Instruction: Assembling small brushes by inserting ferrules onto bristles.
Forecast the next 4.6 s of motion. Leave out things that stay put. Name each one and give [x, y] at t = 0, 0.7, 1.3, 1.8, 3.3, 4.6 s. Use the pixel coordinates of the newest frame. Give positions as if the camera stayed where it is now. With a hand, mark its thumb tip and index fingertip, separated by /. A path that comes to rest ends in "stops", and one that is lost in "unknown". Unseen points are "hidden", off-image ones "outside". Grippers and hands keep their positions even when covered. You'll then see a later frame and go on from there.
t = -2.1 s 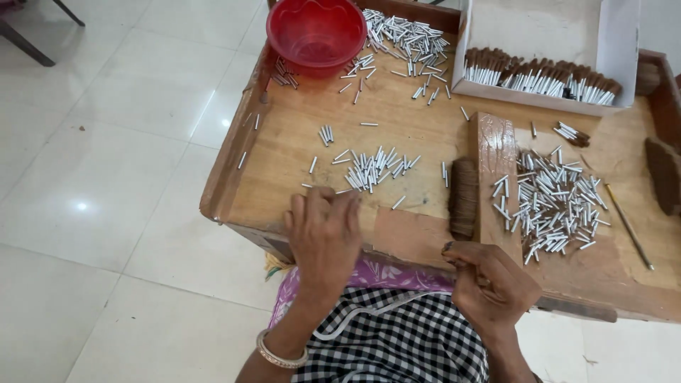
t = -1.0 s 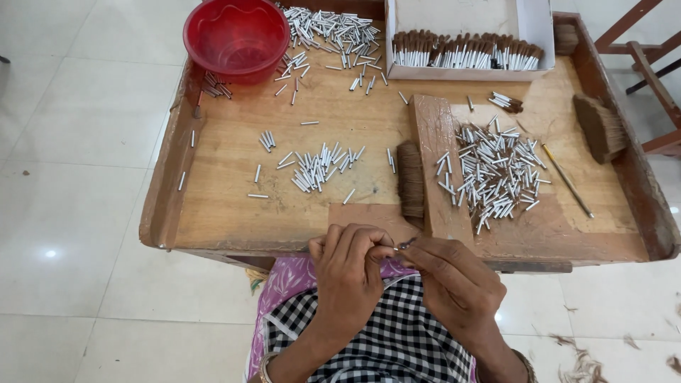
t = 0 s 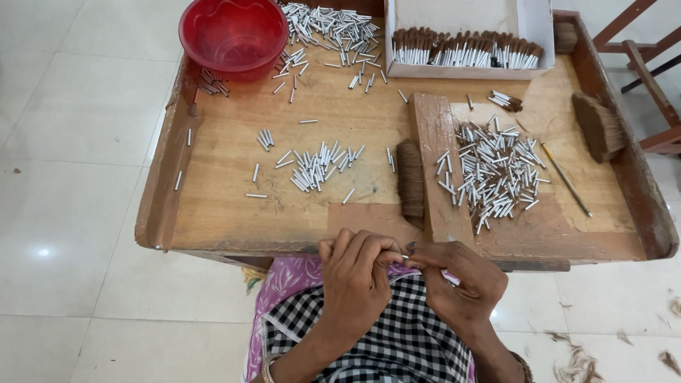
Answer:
small silver ferrule: [404, 257] [410, 264] [408, 264] [425, 246] hidden hidden
small silver ferrule: [348, 196] [348, 196] [348, 196] [348, 196] [348, 196] [411, 241]
tuft of brown bristles: [411, 260] hidden hidden [436, 249] hidden hidden
left hand: [386, 250]/[389, 252] [388, 264]/[399, 263] [387, 259]/[398, 262] [405, 246]/[404, 227] [418, 236]/[418, 236] [387, 241]/[395, 238]
right hand: [426, 255]/[418, 248] [426, 262]/[419, 259] [429, 263]/[423, 258] [460, 250]/[442, 250] [450, 243]/[437, 230] [441, 240]/[433, 236]

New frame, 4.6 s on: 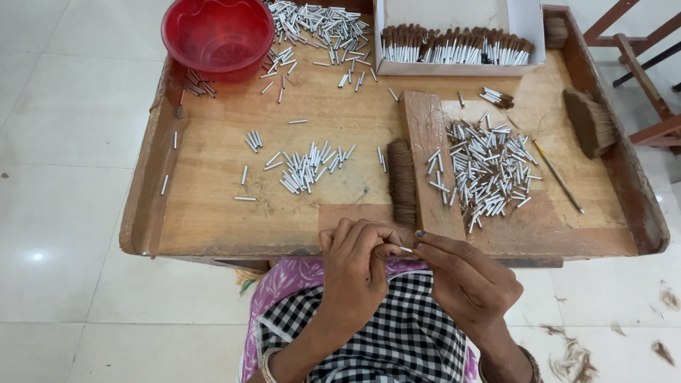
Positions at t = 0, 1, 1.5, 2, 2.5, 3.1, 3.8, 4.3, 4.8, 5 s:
small silver ferrule: [405, 249] [392, 249] [398, 257] [402, 265] [409, 270] hidden hidden hidden hidden hidden
tuft of brown bristles: [415, 251] [399, 250] [407, 258] hidden hidden hidden hidden hidden hidden hidden
tuft of brown bristles: hidden hidden hidden hidden hidden hidden [412, 219] [432, 244] [411, 252] [394, 249]
left hand: [381, 248]/[389, 245] [380, 253]/[385, 241] [381, 256]/[388, 251] [381, 264]/[393, 256] [388, 267]/[397, 268] [401, 246]/[390, 200] [404, 227]/[403, 210] [421, 240]/[418, 237] [406, 256]/[400, 251] [295, 220]/[293, 207]
right hand: [436, 247]/[428, 243] [407, 243]/[404, 244] [418, 252]/[412, 247] [419, 261]/[414, 261] [426, 267]/[422, 269] [415, 223]/[417, 209] [423, 229]/[423, 219] [437, 250]/[436, 229] [431, 252]/[419, 242] [419, 246]/[401, 238]

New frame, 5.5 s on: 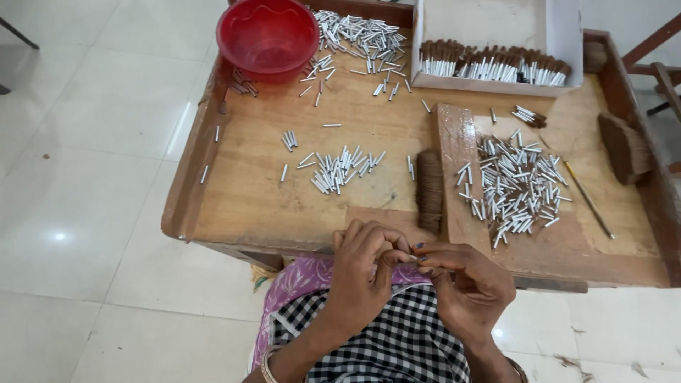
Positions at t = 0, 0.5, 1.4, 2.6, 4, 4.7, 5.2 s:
small silver ferrule: [411, 257] [423, 261] [409, 259] [402, 250] [429, 266] [439, 274] hidden
tuft of brown bristles: [418, 259] [432, 264] [416, 260] [442, 265] [435, 268] hidden hidden
left hand: [399, 254]/[400, 252] [406, 256]/[410, 256] [398, 251]/[398, 250] [380, 260]/[393, 251] [407, 260]/[416, 259] [415, 270]/[425, 275] [422, 252]/[415, 208]
right hand: [430, 260]/[429, 257] [452, 260]/[444, 256] [428, 255]/[427, 243] [456, 256]/[452, 258] [444, 267]/[439, 260] [460, 277]/[450, 276] [435, 227]/[437, 217]

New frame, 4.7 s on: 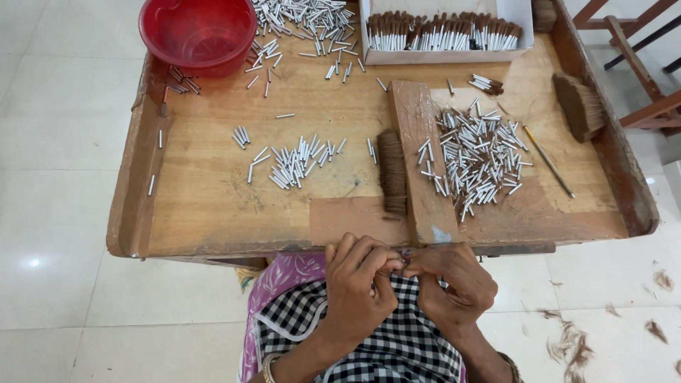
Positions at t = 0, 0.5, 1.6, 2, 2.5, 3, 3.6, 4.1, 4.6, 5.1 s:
small silver ferrule: hidden hidden hidden hidden [326, 161] [409, 247] [400, 243] [390, 245] [399, 246] hidden
tuft of brown bristles: hidden hidden [415, 237] [404, 244] [394, 242] [416, 246] [410, 245] [399, 247] [406, 248] hidden
left hand: [381, 260]/[391, 264] [386, 241]/[374, 197] [407, 237]/[403, 234] [398, 245]/[393, 240] [314, 167]/[312, 162] [386, 245]/[396, 236] [377, 240]/[382, 235] [366, 242]/[370, 236] [374, 246]/[383, 238] [386, 226]/[378, 188]
right hand: [426, 261]/[415, 262] [398, 213]/[399, 203] [439, 241]/[428, 227] [427, 246]/[414, 237] [417, 243]/[405, 237] [425, 247]/[427, 242] [421, 245]/[417, 228] [404, 251]/[397, 228] [428, 243]/[414, 242] [401, 212]/[400, 202]

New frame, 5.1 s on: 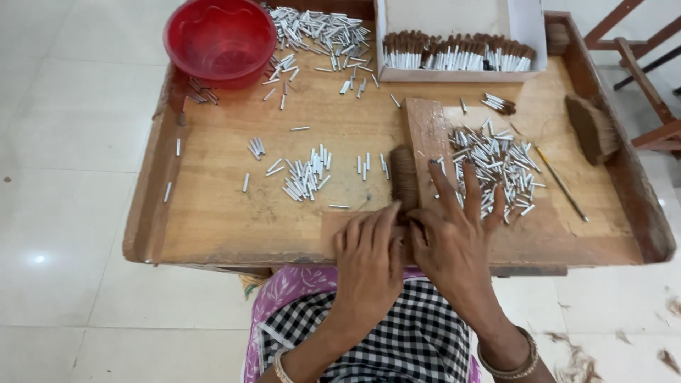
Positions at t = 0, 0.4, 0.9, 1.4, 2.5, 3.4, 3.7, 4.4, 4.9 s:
small silver ferrule: [339, 206] [339, 206] [339, 206] [339, 206] [401, 261] [406, 263] [438, 236] hidden hidden
tuft of brown bristles: hidden [409, 224] [420, 245] [408, 255] [410, 263] [414, 265] [449, 241] hidden hidden
tuft of brown bristles: hidden hidden hidden hidden hidden hidden hidden [407, 218] [428, 243]
left hand: [399, 243]/[392, 203] [405, 235]/[402, 220] [414, 242]/[412, 237] [406, 260]/[401, 255] [382, 258]/[384, 256] [387, 254]/[389, 258] [397, 256]/[395, 237] [403, 229]/[398, 212] [417, 241]/[416, 234]
right hand: [414, 228]/[413, 218] [414, 235]/[417, 228] [431, 248]/[436, 224] [431, 258]/[421, 248] [436, 261]/[421, 255] [433, 261]/[423, 256] [456, 241]/[454, 238] [411, 232]/[412, 219] [431, 252]/[436, 239]

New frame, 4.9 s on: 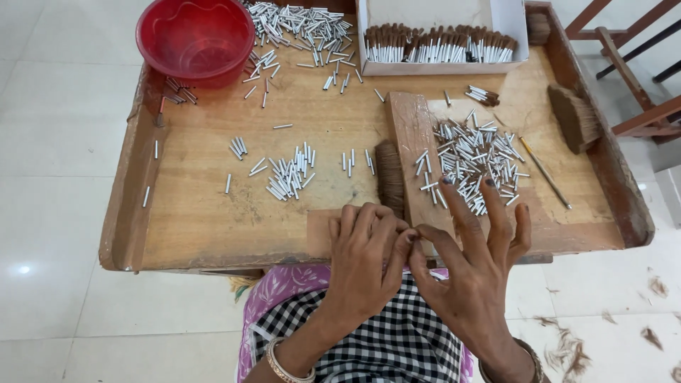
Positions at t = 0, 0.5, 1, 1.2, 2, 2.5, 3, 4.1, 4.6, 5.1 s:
small silver ferrule: hidden hidden hidden hidden [388, 251] [379, 250] [365, 249] [352, 249] [373, 262] hidden
tuft of brown bristles: [415, 235] [400, 249] [392, 241] [390, 241] [396, 254] [385, 251] [372, 249] [360, 250] [382, 263] hidden
left hand: [404, 234]/[403, 226] [394, 250]/[395, 247] [313, 192]/[308, 190] [315, 218]/[313, 195] [369, 247]/[371, 245] [368, 248]/[367, 243] [353, 259]/[360, 244] [332, 247]/[335, 250] [350, 260]/[357, 264] [343, 252]/[320, 223]
right hand: [418, 244]/[422, 231] [434, 246]/[417, 241] [418, 243]/[401, 234] [411, 244]/[400, 240] [415, 252]/[404, 244] [406, 257]/[393, 245] [395, 245]/[377, 247] [368, 247]/[358, 231] [395, 259]/[386, 255] [470, 224]/[508, 204]

